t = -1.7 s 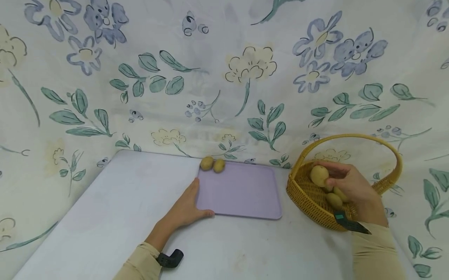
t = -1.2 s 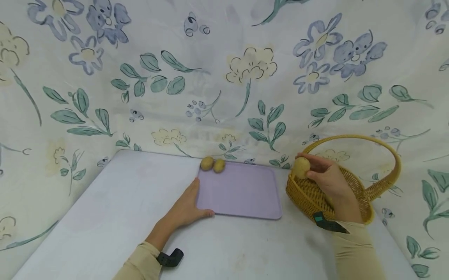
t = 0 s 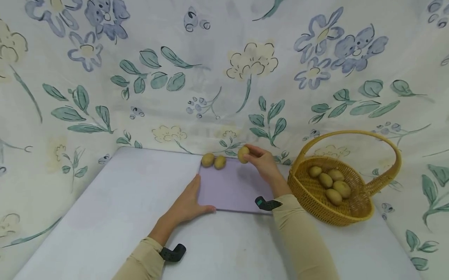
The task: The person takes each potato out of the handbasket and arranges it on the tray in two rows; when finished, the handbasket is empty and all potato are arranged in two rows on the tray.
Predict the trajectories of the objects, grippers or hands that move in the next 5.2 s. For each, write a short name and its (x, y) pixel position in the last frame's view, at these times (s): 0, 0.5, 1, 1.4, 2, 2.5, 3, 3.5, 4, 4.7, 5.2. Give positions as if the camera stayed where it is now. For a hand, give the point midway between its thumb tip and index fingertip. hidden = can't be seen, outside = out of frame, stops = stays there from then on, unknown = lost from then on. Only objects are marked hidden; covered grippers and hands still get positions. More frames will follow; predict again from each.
yellow-brown potato: (244, 155) (240, 156) (235, 160) (232, 164) stops
right hand: (240, 151) (235, 151) (229, 156) (226, 159) (223, 158) (224, 158) (224, 157) (226, 153) (244, 160) (300, 171) (329, 176)

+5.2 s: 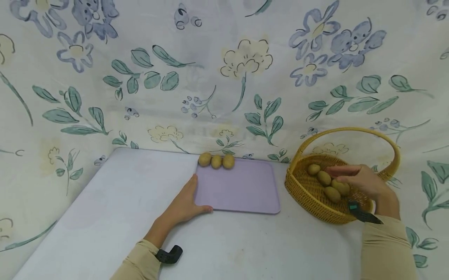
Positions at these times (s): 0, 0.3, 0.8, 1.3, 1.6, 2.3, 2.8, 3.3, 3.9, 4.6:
yellow-brown potato: (333, 194) (333, 194) (333, 194) (332, 194) (333, 196) (333, 197) (331, 187) (324, 179) (302, 171) (267, 167)
right hand: (327, 174) (328, 174) (325, 183) (322, 187) (321, 189) (321, 193) (322, 181) (317, 172) (297, 165) (259, 160)

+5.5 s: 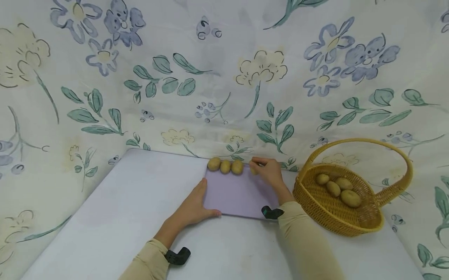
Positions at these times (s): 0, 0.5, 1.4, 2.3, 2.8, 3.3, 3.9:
right hand: (247, 161) (243, 162) (240, 162) (253, 157) (284, 171) (317, 174) (326, 176)

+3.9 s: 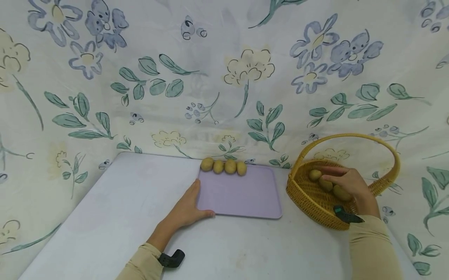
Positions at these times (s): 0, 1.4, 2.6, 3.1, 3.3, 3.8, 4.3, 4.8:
yellow-brown potato: (326, 184) (322, 183) (320, 184) (318, 178) (319, 176) (318, 173) (293, 170) (257, 169)
right hand: (318, 172) (316, 179) (313, 182) (313, 176) (315, 172) (315, 170) (289, 166) (252, 167)

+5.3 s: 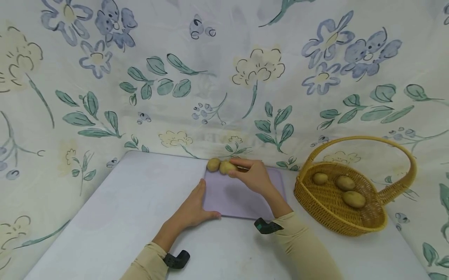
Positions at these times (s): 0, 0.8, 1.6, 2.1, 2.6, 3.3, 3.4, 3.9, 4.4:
yellow-brown potato: (227, 168) (213, 174) (209, 176) stops
right hand: (225, 167) (205, 172) (202, 173) (206, 175) (206, 174) (233, 171) (238, 171) (282, 178) (321, 172)

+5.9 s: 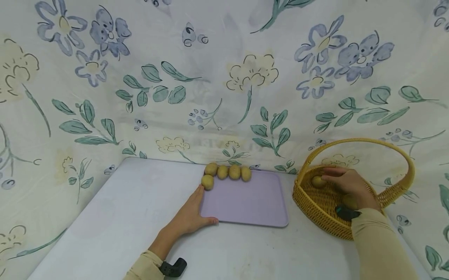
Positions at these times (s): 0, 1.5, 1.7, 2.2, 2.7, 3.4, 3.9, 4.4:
yellow-brown potato: (319, 181) (318, 181) (318, 182) (321, 180) (322, 178) (307, 184) (289, 186) (259, 189)
right hand: (318, 173) (311, 179) (311, 180) (316, 177) (318, 175) (303, 179) (285, 183) (255, 186)

